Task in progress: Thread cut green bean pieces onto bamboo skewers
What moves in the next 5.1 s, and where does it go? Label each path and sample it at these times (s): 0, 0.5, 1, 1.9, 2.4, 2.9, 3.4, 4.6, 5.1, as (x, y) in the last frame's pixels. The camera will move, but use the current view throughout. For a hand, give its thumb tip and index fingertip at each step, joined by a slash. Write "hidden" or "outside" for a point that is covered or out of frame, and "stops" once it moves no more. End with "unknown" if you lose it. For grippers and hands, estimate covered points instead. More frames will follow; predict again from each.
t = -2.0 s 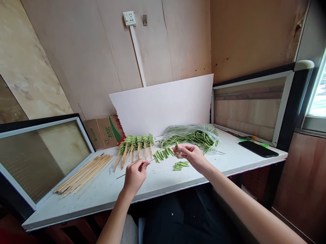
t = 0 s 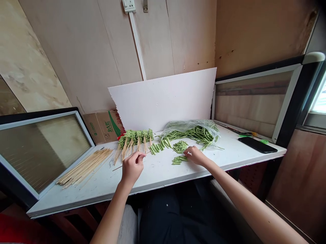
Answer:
cut green bean piece: hidden hidden (182, 153) (177, 146) (176, 146) stops
right hand: (186, 154)/(183, 154) (183, 153)/(181, 154) (183, 153)/(178, 153) (178, 144)/(174, 144) (178, 145)/(173, 145) (177, 145)/(173, 145) (178, 145)/(174, 147) (177, 144)/(173, 148) (175, 146)/(173, 150)

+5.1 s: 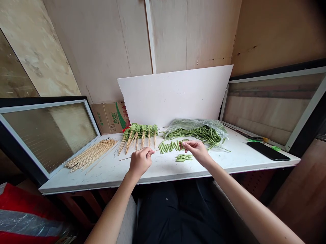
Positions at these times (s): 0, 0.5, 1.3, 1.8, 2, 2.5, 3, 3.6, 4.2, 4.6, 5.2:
bamboo skewer full of green bean pieces: (164, 148) (163, 147) (165, 148) (165, 146) (165, 146) (166, 146) (164, 151) (167, 146) (166, 147) (169, 145) (151, 134)
cut green bean piece: (181, 145) (180, 145) (181, 144) (182, 143) (182, 143) (182, 143) (179, 145) (183, 142) (181, 143) (184, 142) (164, 128)
left hand: (150, 151)/(153, 154) (150, 150)/(152, 153) (150, 151)/(153, 154) (152, 151)/(154, 154) (153, 151)/(155, 155) (153, 151)/(155, 155) (156, 153)/(158, 157) (154, 151)/(155, 154) (150, 152)/(154, 155) (155, 151)/(157, 154) (134, 148)/(136, 149)
right hand: (182, 143)/(180, 147) (182, 144)/(178, 147) (182, 142)/(181, 146) (183, 140)/(181, 144) (183, 140)/(182, 143) (183, 140)/(182, 143) (181, 141)/(180, 146) (184, 139)/(183, 142) (182, 141)/(181, 144) (184, 139)/(182, 141) (189, 139)/(187, 140)

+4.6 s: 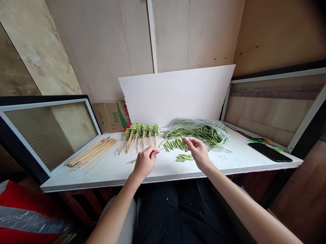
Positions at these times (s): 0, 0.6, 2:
bamboo skewer full of green bean pieces: (169, 145) (152, 134) hidden
cut green bean piece: (184, 142) (165, 127) hidden
left hand: (155, 151)/(157, 154) (134, 147)/(136, 148) (119, 144)/(118, 142)

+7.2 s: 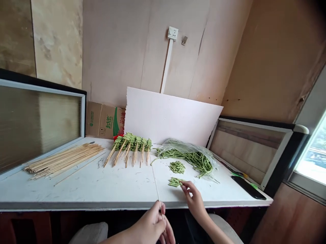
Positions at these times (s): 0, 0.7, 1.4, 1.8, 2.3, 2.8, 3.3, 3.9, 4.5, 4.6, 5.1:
thin bamboo skewer: (157, 191) (163, 192) (150, 174) (150, 178) (151, 178) (150, 178) (151, 178) (151, 175) (151, 179) (151, 181) (152, 179)
cut green bean piece: hidden (186, 182) (172, 174) (172, 175) (172, 174) (172, 174) (171, 173) (174, 171) (173, 172) (168, 176) (165, 174)
left hand: (173, 218)/(165, 216) (154, 196)/(157, 203) (139, 181)/(136, 189) (140, 183)/(137, 190) (140, 184)/(138, 190) (140, 183)/(138, 190) (141, 184)/(141, 189) (136, 180)/(138, 182) (135, 187)/(140, 188) (136, 187)/(141, 189) (139, 185)/(143, 189)
right hand: (182, 185)/(178, 183) (188, 184)/(184, 181) (174, 173)/(171, 171) (174, 173)/(171, 171) (174, 173)/(171, 171) (174, 173)/(170, 171) (174, 173)/(170, 173) (176, 171)/(173, 171) (174, 174)/(171, 174) (170, 176)/(167, 177) (171, 175)/(169, 172)

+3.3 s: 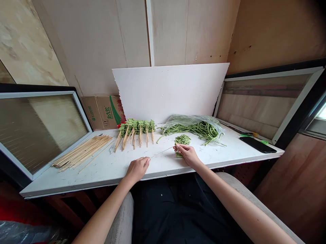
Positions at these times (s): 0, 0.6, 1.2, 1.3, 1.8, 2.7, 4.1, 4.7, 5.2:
cut green bean piece: (176, 146) (178, 143) (176, 145) (171, 149) (170, 148) (170, 151) (166, 150) (168, 153) (167, 152)
right hand: (177, 146)/(175, 146) (180, 144)/(178, 144) (176, 146)/(175, 147) (173, 149)/(171, 150) (175, 147)/(173, 146) (171, 152)/(171, 152) (186, 143)/(184, 141) (185, 146)/(182, 145) (184, 146)/(182, 145)

